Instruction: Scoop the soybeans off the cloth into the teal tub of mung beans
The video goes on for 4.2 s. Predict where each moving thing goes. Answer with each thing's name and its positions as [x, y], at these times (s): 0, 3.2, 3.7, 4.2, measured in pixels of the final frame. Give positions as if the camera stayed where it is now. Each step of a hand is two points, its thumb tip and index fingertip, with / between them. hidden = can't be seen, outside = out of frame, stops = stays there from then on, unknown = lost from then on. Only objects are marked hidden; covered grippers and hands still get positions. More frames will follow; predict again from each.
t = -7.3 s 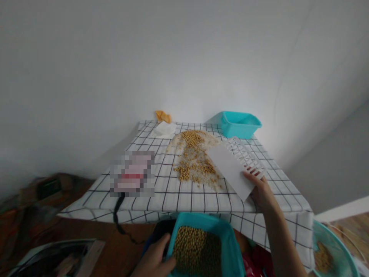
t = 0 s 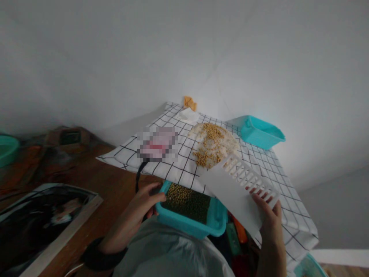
white slotted plastic scraper: [240, 191] [267, 220] [252, 202] [241, 187]
teal tub of mung beans: [191, 209] [205, 219] [200, 211] [190, 208]
left hand: [169, 195]/[166, 187] [180, 203]/[178, 196] [178, 198]/[175, 193] [167, 194]/[165, 187]
right hand: [253, 193]/[252, 190] [278, 220]/[277, 218] [262, 206]/[258, 202] [250, 191]/[246, 188]

